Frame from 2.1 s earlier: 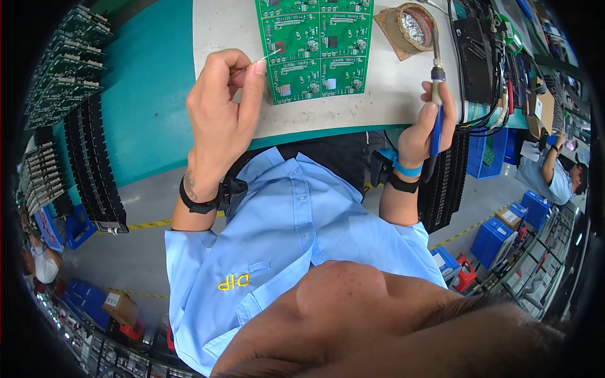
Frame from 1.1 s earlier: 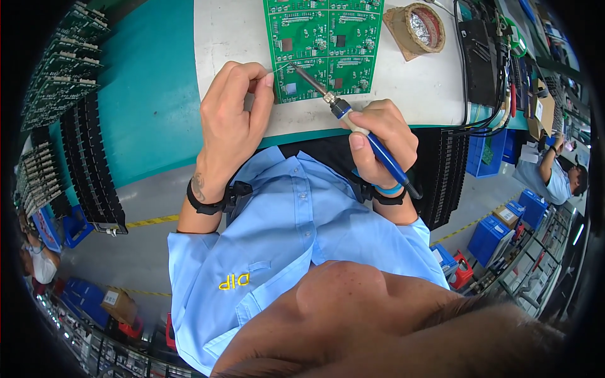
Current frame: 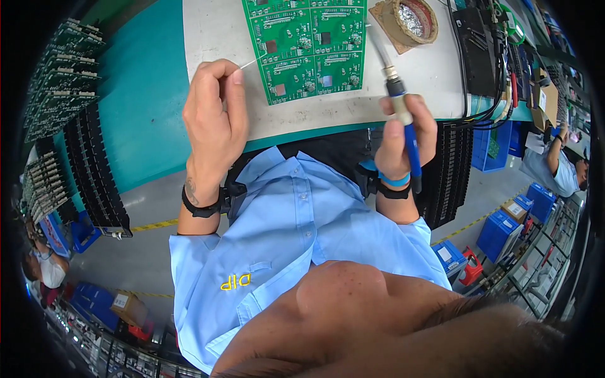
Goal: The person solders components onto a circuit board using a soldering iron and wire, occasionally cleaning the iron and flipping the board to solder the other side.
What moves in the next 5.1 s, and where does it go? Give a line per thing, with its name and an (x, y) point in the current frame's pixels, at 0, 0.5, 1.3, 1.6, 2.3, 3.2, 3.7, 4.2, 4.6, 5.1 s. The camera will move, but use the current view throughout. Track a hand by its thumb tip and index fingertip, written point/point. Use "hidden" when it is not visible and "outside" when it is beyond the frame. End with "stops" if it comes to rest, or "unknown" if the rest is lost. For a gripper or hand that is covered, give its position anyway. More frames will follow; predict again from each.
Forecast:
blue-handled soldering iron: (399, 100) (345, 119) (335, 116) (336, 116) (343, 116) (352, 117) (347, 115) (345, 114) (376, 108) (421, 63)
thin silver solder wire: (251, 62) (271, 69) (271, 64) (272, 63) (278, 61) (276, 60) (282, 62) (285, 60) (273, 58) (267, 47)
left hand: (238, 76)/(235, 76) (256, 80)/(254, 75) (258, 74)/(256, 70) (260, 74)/(258, 69) (264, 71)/(259, 68) (262, 69)/(256, 67) (268, 69)/(266, 67) (270, 70)/(270, 66) (253, 64)/(251, 60) (252, 59)/(247, 57)
right hand: (393, 119)/(409, 92) (346, 137)/(355, 116) (334, 132)/(343, 114) (335, 133)/(343, 116) unknown

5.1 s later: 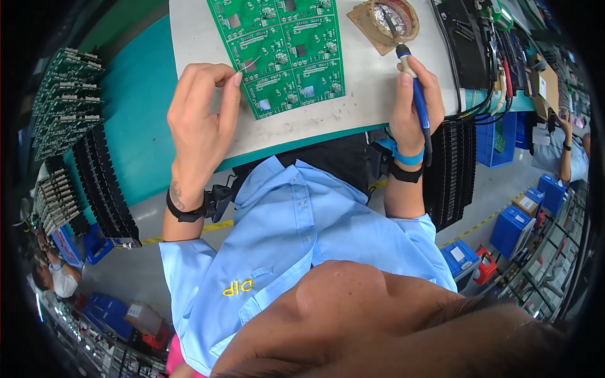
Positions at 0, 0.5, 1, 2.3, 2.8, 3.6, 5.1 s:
blue-handled soldering iron: (406, 62) (341, 115) (330, 112) (419, 85) (349, 111) (340, 104) (351, 106)
thin silver solder wire: (249, 65) (263, 69) (263, 68) (263, 69) (264, 68) (267, 66) (269, 55)
left hand: (236, 77)/(231, 76) (248, 82)/(246, 77) (248, 80)/(247, 75) (249, 80)/(248, 75) (253, 80)/(249, 75) (255, 76)/(253, 72) (254, 64)/(254, 60)
right hand: (410, 79)/(413, 62) (348, 131)/(351, 112) (331, 128)/(337, 111) (408, 98)/(423, 84) (349, 129)/(353, 110) (343, 119)/(344, 104) (356, 123)/(357, 104)

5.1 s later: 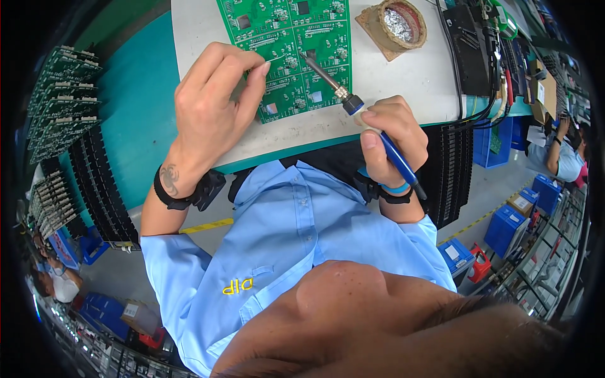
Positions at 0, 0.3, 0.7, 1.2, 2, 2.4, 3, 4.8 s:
blue-handled soldering iron: (359, 113) (349, 111) (345, 112) (344, 114) (358, 112) (358, 106) (361, 104) (353, 129)
thin silver solder wire: (277, 59) (276, 58) (277, 59) (278, 60) (273, 54) (276, 54) (279, 59) (289, 75)
left hand: (261, 67)/(261, 63) (261, 66)/(260, 64) (262, 66)/(261, 64) (265, 67)/(261, 65) (261, 62)/(257, 61) (261, 64)/(254, 63) (262, 67)/(263, 61) (271, 81)/(270, 77)
right hand: (363, 130)/(365, 111) (352, 130)/(356, 112) (350, 127)/(352, 110) (349, 130)/(353, 113) (363, 130)/(369, 107) (357, 124)/(362, 104) (360, 125)/(367, 103) (356, 144)/(361, 128)

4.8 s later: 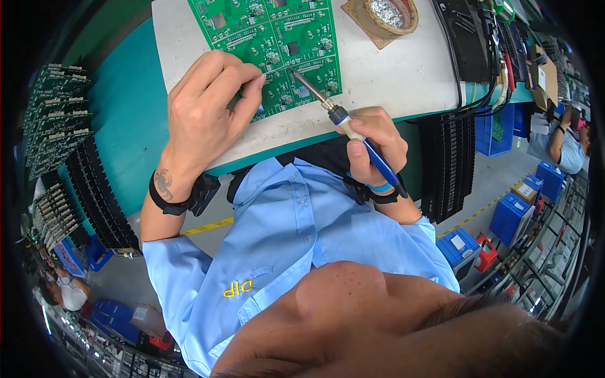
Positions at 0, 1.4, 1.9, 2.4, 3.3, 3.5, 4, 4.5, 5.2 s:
blue-handled soldering iron: (345, 123) (346, 120) (355, 126) (399, 94) (354, 115) (352, 114) (352, 119) (408, 55) (377, 111)
thin silver solder wire: (273, 71) (281, 68) (281, 68) (276, 67) (282, 67) (283, 67) (284, 68) (277, 66) (281, 61)
right hand: (349, 139)/(354, 121) (353, 135)/(355, 118) (361, 140)/(365, 121) (395, 103)/(399, 86) (359, 130)/(358, 115) (358, 129)/(357, 114) (360, 134)/(357, 118) (401, 77)/(405, 60) (386, 129)/(386, 106)

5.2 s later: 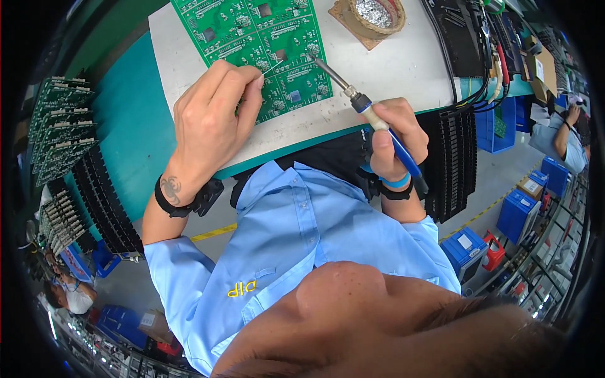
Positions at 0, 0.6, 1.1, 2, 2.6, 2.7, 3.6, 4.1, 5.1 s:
blue-handled soldering iron: (368, 112) (356, 118) (352, 116) (360, 114) (356, 112) (355, 112) (404, 69) (360, 114) (356, 116)
thin silver solder wire: (272, 68) (283, 71) (282, 71) (281, 70) (287, 69) (286, 69) (280, 66) (290, 68) (295, 70)
left hand: (256, 83)/(255, 80) (263, 86)/(264, 82) (263, 85)/(264, 81) (265, 84)/(266, 80) (270, 82)/(273, 78) (270, 82)/(273, 78) (265, 82)/(261, 80) (273, 80)/(274, 77) (278, 79)/(279, 76)
right hand: (377, 129)/(376, 106) (359, 130)/(367, 117) (353, 129)/(362, 116) (365, 129)/(369, 111) (362, 127)/(366, 110) (362, 127)/(366, 110) (393, 85)/(402, 73) (366, 128)/(369, 110) (357, 127)/(362, 113)

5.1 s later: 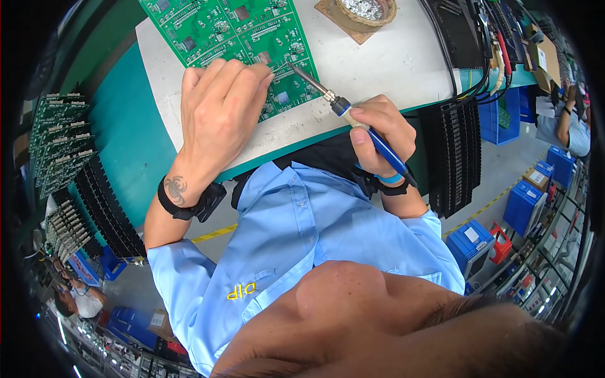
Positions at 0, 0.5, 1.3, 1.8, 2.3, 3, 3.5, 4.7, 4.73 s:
blue-handled soldering iron: (348, 113) (367, 101) (393, 57) (395, 59) (389, 60) (353, 117) (352, 112) (379, 95) (386, 84)
thin silver solder wire: (281, 70) (275, 65) (255, 57) (262, 63) (253, 62) (266, 70) stops
left hand: (265, 80)/(265, 77) (259, 77)/(256, 76) (245, 77)/(235, 74) (246, 75)/(242, 74) (240, 75)/(233, 73) (250, 81)/(245, 83) (253, 82)/(250, 79) stops
right hand: (349, 125)/(353, 111) (375, 114)/(374, 96) (397, 73)/(396, 51) (398, 74)/(398, 53) (392, 74)/(391, 53) (349, 133)/(355, 115) (353, 129)/(355, 110) (374, 111)/(378, 90) (379, 97)/(386, 77)

